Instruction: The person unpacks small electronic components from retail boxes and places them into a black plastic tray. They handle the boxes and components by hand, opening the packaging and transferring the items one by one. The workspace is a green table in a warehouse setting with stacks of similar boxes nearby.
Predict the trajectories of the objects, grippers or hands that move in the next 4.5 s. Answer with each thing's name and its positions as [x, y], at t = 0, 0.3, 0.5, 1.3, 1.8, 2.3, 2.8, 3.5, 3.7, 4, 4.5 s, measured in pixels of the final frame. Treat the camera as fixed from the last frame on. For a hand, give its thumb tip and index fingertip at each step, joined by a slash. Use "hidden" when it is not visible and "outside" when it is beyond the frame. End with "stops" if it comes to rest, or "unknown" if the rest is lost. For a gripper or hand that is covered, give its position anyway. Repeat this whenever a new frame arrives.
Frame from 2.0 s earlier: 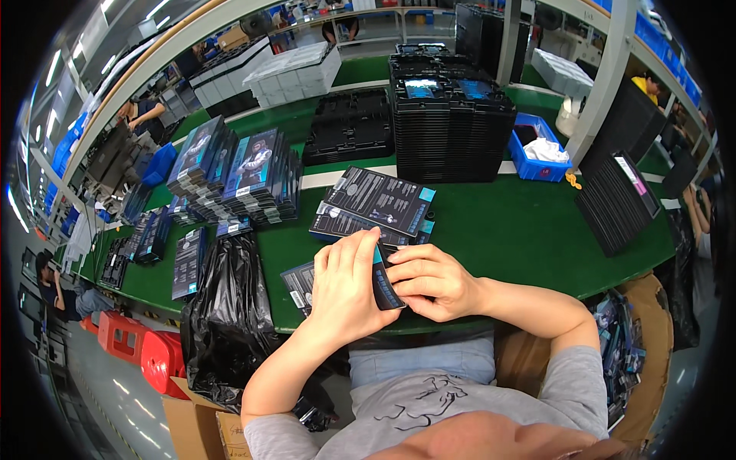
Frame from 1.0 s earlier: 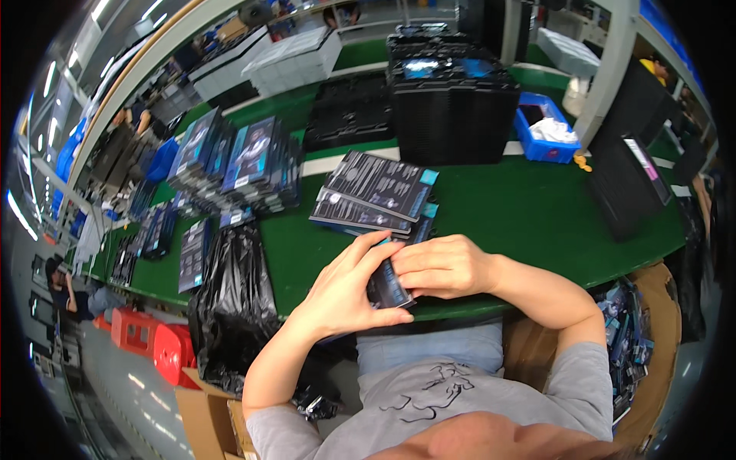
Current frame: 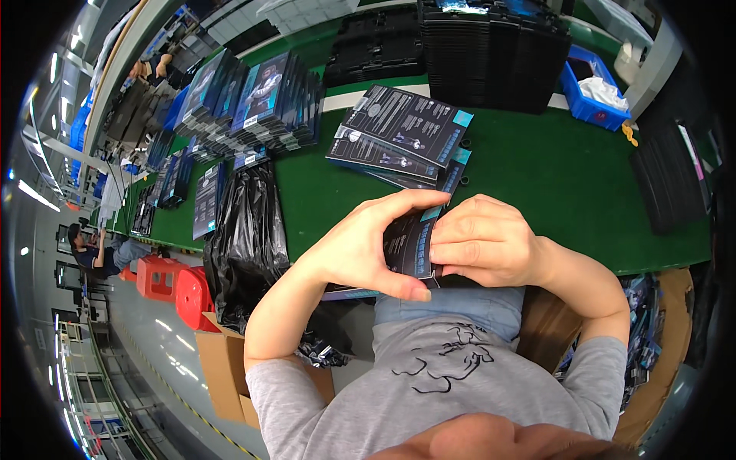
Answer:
dark retail box with teal corner: [403, 251] [415, 266] [417, 263] [413, 258] [422, 258] [384, 222] [380, 222] [334, 240] [341, 243] [350, 253] [349, 251]
black plastic insert tray: hidden hidden hidden hidden hidden hidden hidden [429, 215] [438, 220] [462, 218] [465, 215]
component in shiny antistatic bag: hidden hidden hidden hidden hidden hidden hidden [423, 214] [433, 221] [466, 211] [483, 190]
left hand: [419, 305]/[441, 199] [420, 327]/[451, 206] [424, 326]/[443, 197] [420, 319]/[436, 191] [432, 323]/[443, 189] [417, 259]/[396, 161] [423, 251]/[427, 171] [369, 275]/[363, 190] [378, 283]/[370, 197] [386, 288]/[381, 206] [386, 288]/[378, 205]
right hand: [439, 276]/[436, 257] [444, 283]/[449, 268] [448, 271]/[460, 256] [455, 236]/[449, 229] [467, 233]/[471, 226] [447, 216]/[449, 204] [444, 213]/[456, 193] [481, 188]/[478, 158] [478, 199]/[481, 174] [490, 163]/[489, 162] [511, 128]/[510, 136]

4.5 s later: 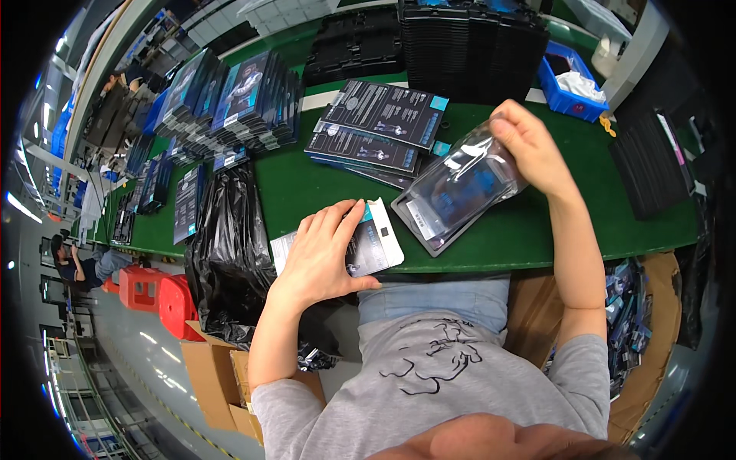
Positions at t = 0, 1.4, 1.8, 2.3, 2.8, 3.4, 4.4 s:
dark retail box with teal corner: [333, 246] [308, 217] stops
dark retail box with teal corner: [384, 113] [393, 114] [396, 94] [399, 245] [400, 314] [354, 307] [330, 318]
black plastic insert tray: [449, 207] [476, 204] [496, 202] [503, 197] stops
component in shiny antistatic bag: [466, 182] [523, 129] stops
left hand: [371, 284]/[361, 200] [404, 165]/[429, 91] [400, 151]/[396, 51] [410, 303]/[399, 172] [405, 347]/[402, 251] [374, 336]/[367, 225] [353, 354]/[339, 257]
right hand: [492, 120]/[491, 129] [481, 171]/[475, 168] [503, 167]/[498, 159] [455, 223]/[454, 194] [419, 318]/[420, 302] [382, 308]/[370, 297] [360, 318]/[344, 310]

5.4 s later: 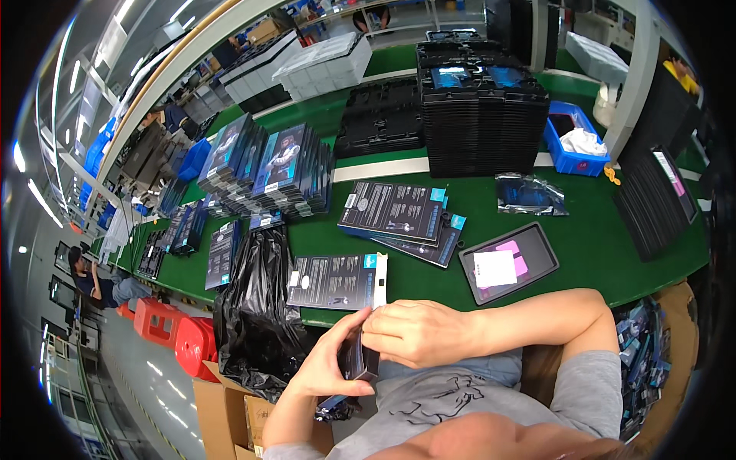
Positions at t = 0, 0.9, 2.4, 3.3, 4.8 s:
dark retail box with teal corner: [354, 359] [361, 361] [361, 356] [361, 349] [352, 319]
left hand: [372, 395]/[368, 311] [374, 407]/[375, 306] [377, 401]/[378, 302] [380, 392]/[374, 300] [375, 368]/[367, 269]
right hand: [384, 358]/[374, 345] [396, 367]/[394, 363] [395, 351]/[400, 347] [391, 363]/[387, 356] [389, 331]/[383, 324]

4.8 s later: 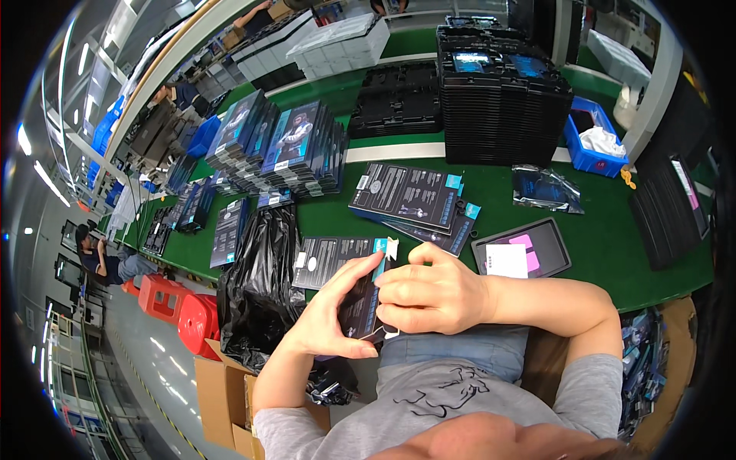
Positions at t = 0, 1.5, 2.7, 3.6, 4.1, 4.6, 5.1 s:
dark retail box with teal corner: [359, 306] [329, 272] [325, 255] [335, 251] [385, 271] [347, 260] [345, 265]
black plastic insert tray: hidden hidden [389, 207] [405, 202] [471, 258] [530, 240] [520, 254]
component in shiny antistatic bag: hidden hidden [385, 212] [538, 175] [532, 184] stops
left hand: [379, 357]/[377, 254] [384, 287]/[367, 221] [376, 262]/[344, 194] [377, 264]/[347, 191] [417, 303]/[423, 217] [371, 294]/[360, 213] [366, 306]/[364, 224]
right hand: [395, 321]/[390, 313] [393, 268]/[402, 259] [411, 215]/[424, 184] [566, 154]/[561, 149] [482, 223]/[470, 206] [542, 202]/[531, 198] [531, 217]/[522, 213]

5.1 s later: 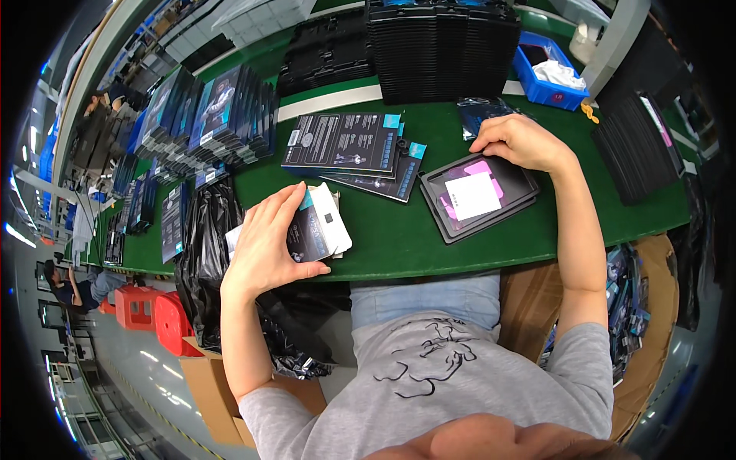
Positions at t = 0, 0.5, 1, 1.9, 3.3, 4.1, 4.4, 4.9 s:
dark retail box with teal corner: [342, 141] [342, 141] [342, 141] [364, 159] [281, 264] [280, 290] [284, 299] [271, 274]
black plastic insert tray: [478, 192] [484, 206] [499, 199] stops
left hand: [320, 270]/[300, 182] [319, 274]/[308, 186] [317, 251]/[314, 168] [371, 221]/[369, 103] [294, 283]/[291, 221] [281, 302]/[287, 231] [279, 297]/[287, 237] [263, 275]/[274, 231]
right hand: [487, 153]/[476, 149] [490, 167]/[482, 163] [480, 152]/[471, 134] [433, 195]/[432, 171] [317, 267]/[304, 248] [314, 287]/[309, 277] [316, 289]/[322, 280] [310, 263]/[295, 245]

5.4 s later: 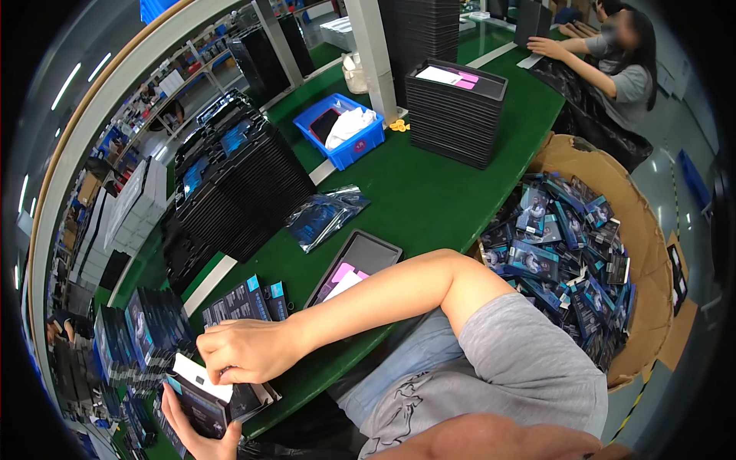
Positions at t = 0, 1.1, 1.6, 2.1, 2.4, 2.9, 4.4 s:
dark retail box with teal corner: [204, 405] [217, 382] [218, 385] [233, 372] [226, 386] [233, 394] [234, 388]
black plastic insert tray: hidden [215, 346] [227, 323] [286, 265] [329, 249] [358, 274] [372, 281]
component in shiny antistatic bag: hidden hidden [227, 336] [285, 271] [329, 254] [358, 278] [373, 285]
left hand: [238, 418]/[166, 383] [242, 401]/[181, 360] [248, 395]/[183, 352] [267, 388]/[207, 345] [259, 397]/[198, 354] [266, 418]/[214, 365] [278, 409]/[227, 359]
right hand: [227, 387]/[222, 380] [232, 348]/[213, 327] [238, 284]/[218, 265] [308, 215]/[291, 198] [350, 202]/[335, 188] [373, 222]/[357, 211] [384, 231]/[364, 220]

